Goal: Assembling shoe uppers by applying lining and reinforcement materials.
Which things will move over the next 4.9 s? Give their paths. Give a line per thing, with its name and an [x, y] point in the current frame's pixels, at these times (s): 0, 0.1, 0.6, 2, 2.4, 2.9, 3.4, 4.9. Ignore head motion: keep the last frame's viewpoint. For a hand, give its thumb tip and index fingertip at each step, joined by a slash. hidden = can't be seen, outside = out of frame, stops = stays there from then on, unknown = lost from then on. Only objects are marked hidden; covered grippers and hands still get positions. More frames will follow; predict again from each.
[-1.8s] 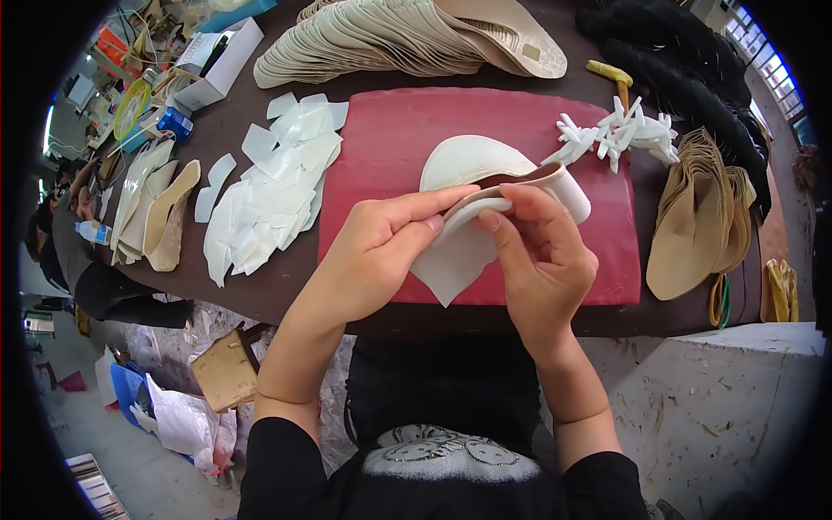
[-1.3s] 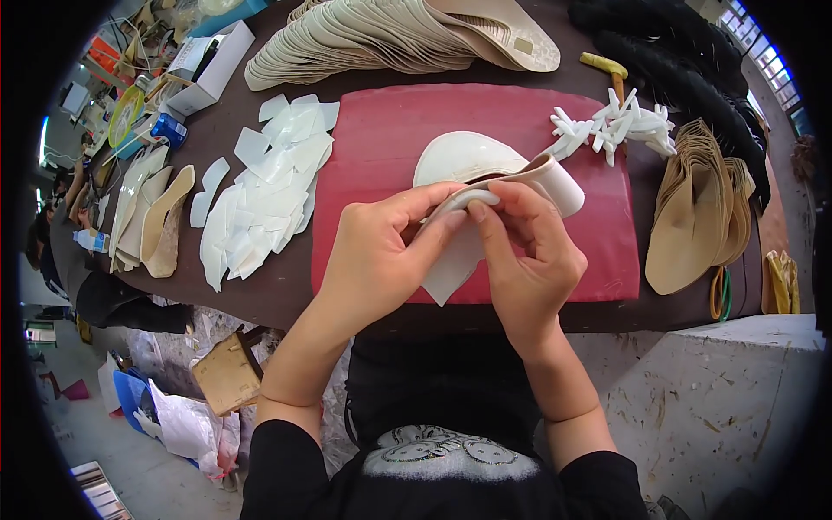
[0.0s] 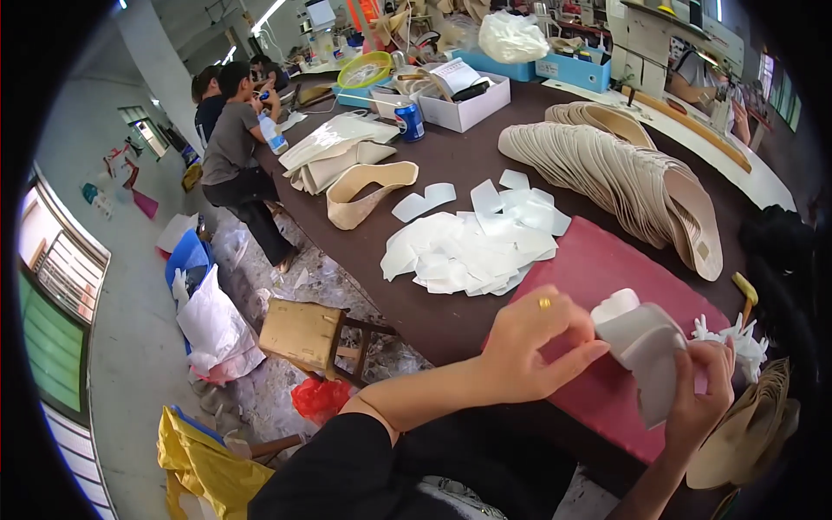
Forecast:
cream shoe upper: [643, 344] [643, 348] [620, 368] [659, 329] [659, 329] [659, 329] [659, 329] [613, 314]
tan shoe lining: [734, 442] [734, 442] [734, 442] [707, 442] [688, 366] [602, 365] [606, 366] [616, 330]
left hand: [593, 356]/[602, 322] [600, 376]/[606, 346] [611, 387]/[635, 366] [725, 423]/[720, 407] [715, 330]/[716, 322] [610, 348]/[611, 323] [609, 347]/[610, 328] [626, 380]/[647, 358]
right hand: [662, 362]/[668, 358] [658, 360]/[665, 356] [670, 391]/[677, 343] [730, 454]/[735, 454] [742, 379]/[746, 368] [650, 377]/[662, 359] [648, 376]/[657, 363] [674, 338]/[677, 329]

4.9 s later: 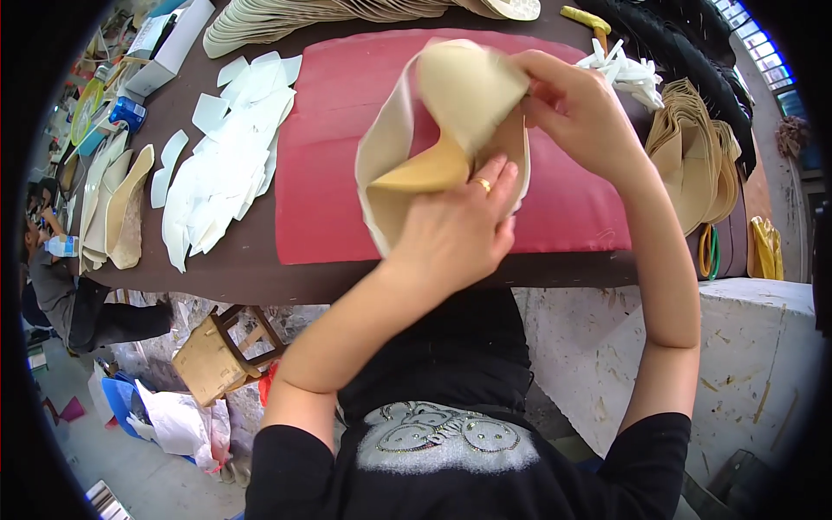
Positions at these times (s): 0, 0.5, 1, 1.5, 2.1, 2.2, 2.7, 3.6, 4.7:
cream shoe upper: [390, 143] [373, 130] [364, 184] [416, 103] [421, 137] [407, 136] [421, 131] [535, 134] [491, 120]
tan shoe lining: [449, 143] [393, 181] [403, 219] [442, 146] [494, 102] [489, 101] [502, 106] [605, 141] [499, 197]
left hand: [485, 217]/[498, 168] [489, 222]/[482, 183] [495, 251]/[500, 218] [477, 223]/[478, 183] [496, 195]/[493, 168] [499, 194]/[493, 169] [529, 183]/[530, 147] [521, 184]/[516, 182] [408, 186]/[411, 174]
right hand: [526, 117]/[523, 101] [535, 153]/[521, 124] [493, 214]/[454, 172] [556, 146]/[548, 128] [563, 139]/[565, 134] [568, 142]/[573, 140] [576, 142]/[583, 147] [564, 159]/[581, 175] [547, 222]/[549, 177]

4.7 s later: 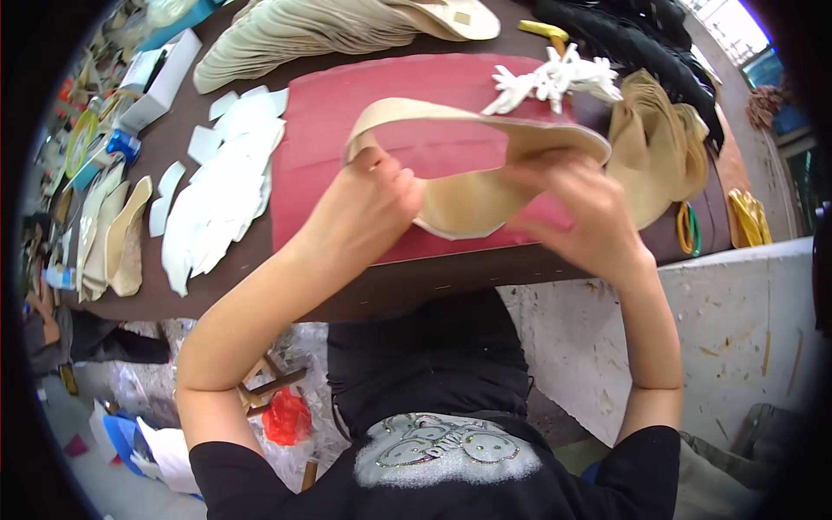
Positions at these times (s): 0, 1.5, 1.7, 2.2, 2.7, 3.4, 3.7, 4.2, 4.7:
cream shoe upper: [462, 130] [349, 223] [348, 207] [348, 175] [371, 184] [382, 127] [356, 98] [103, 269] [107, 234]
tan shoe lining: [474, 195] [447, 199] [437, 197] [389, 213] [411, 209] [391, 102] [374, 72] [103, 250] [110, 222]
cream shoe upper: [449, 16] [449, 16] [449, 16] [449, 16] [449, 16] [449, 16] [449, 16] [449, 16] outside
left hand: [396, 196]/[397, 185] [347, 281]/[341, 240] [351, 271]/[341, 226] [347, 278]/[348, 233] [325, 269]/[340, 234] [342, 242]/[344, 216] [331, 241]/[329, 233] [104, 298]/[103, 293] [113, 293]/[104, 274]
right hand: [518, 210]/[514, 170] [427, 278]/[399, 237] [398, 282]/[377, 221] [387, 301]/[377, 226] [428, 237]/[435, 178] [416, 219]/[402, 207] [385, 227]/[363, 205] [434, 205]/[417, 184] [393, 18]/[387, 7]

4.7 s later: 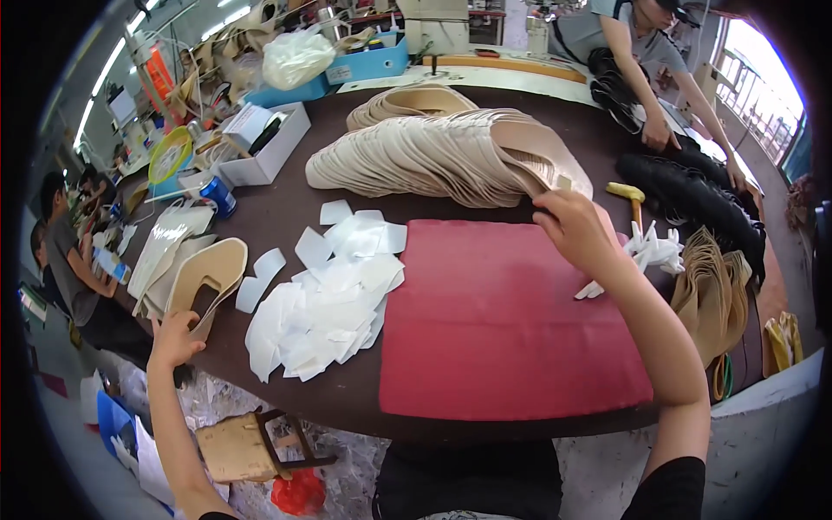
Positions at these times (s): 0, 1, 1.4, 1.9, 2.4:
cream shoe upper: [205, 283] [200, 307] stops
tan shoe lining: [208, 270] [200, 292] stops
cream shoe upper: [536, 159] [586, 200] [499, 320] stops
white reinforcement sheet: hidden hidden hidden [222, 243] [461, 457]
left hand: [199, 341]/[193, 319] [501, 190]/[521, 173] [328, 403]/[325, 378] [233, 285]/[218, 257] [388, 443]/[384, 397]
right hand: [543, 218]/[539, 204] [626, 144]/[611, 139] [374, 322]/[372, 318] [286, 327]/[302, 297] [495, 443]/[494, 436]

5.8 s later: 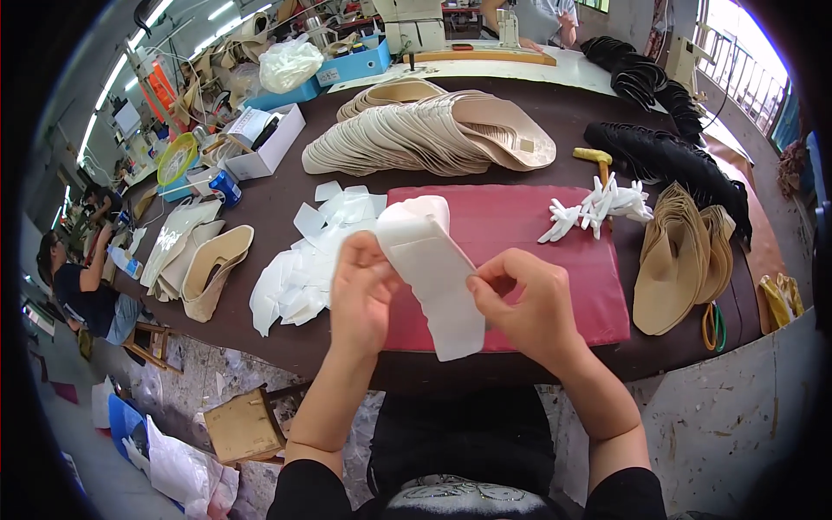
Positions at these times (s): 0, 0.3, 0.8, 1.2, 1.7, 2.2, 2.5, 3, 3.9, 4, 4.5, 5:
cream shoe upper: [429, 266] [429, 267] [431, 299] [460, 289] [413, 336] [424, 344] [416, 337] [444, 274] [511, 287] stops
white reinforcement sheet: [432, 270] [399, 277] [393, 304] [440, 304] [464, 278] [476, 273] [474, 274] hidden hidden hidden hidden hidden
white foam strip: hidden hidden hidden hidden hidden hidden hidden hidden hidden hidden [604, 181] [610, 265]
left hand: [371, 266]/[370, 233] [356, 290]/[355, 268] [380, 291]/[391, 275] [367, 352]/[397, 345] [447, 286]/[452, 270] [454, 286]/[448, 262] [450, 285]/[452, 262] [431, 266]/[426, 246] [544, 211]/[548, 194] [554, 214]/[551, 202] [592, 198]/[587, 194] [586, 268]/[589, 266]
right hand: [476, 288]/[481, 283] [484, 268]/[494, 258] [441, 287]/[444, 291] [483, 289]/[482, 282] [491, 296]/[488, 291] [488, 276]/[488, 281] [491, 278]/[482, 289] [583, 194]/[581, 189] [561, 188]/[566, 187] [577, 189]/[581, 188] [607, 177]/[610, 176] [621, 258]/[617, 250]

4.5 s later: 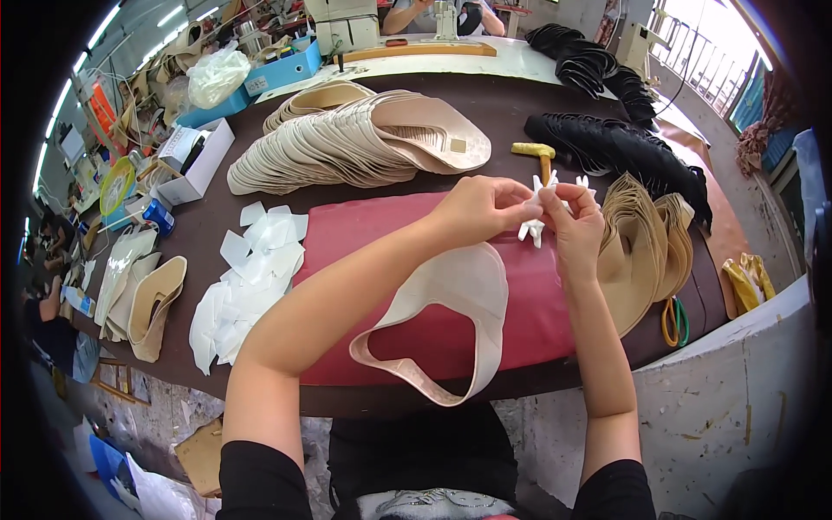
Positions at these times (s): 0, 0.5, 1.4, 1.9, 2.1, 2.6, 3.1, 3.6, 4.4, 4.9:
cream shoe upper: [442, 312] [442, 312] [442, 312] [453, 330] [463, 323] [461, 311] [453, 306] [436, 319] [444, 316] [439, 324]
white foam strip: [543, 195] [548, 308] [473, 437] [502, 415] [467, 377] [441, 352] [443, 332] [431, 340] [436, 331] [434, 332]
left hand: [529, 217]/[524, 211] [519, 314]/[522, 310] [463, 454]/[446, 456] [420, 368]/[437, 346] [429, 367]/[453, 340] [424, 366]/[451, 335] [438, 352]/[449, 329] [407, 362]/[415, 341] [416, 383]/[423, 347] [406, 360]/[410, 334]
right hand: [547, 191]/[551, 189] [563, 299]/[557, 289] [521, 466]/[524, 461] [516, 399]/[520, 378] [482, 376]/[490, 355] [458, 347]/[469, 333] [462, 337]/[479, 324] [460, 339]/[472, 330] [438, 352]/[431, 348] [462, 335]/[463, 318]

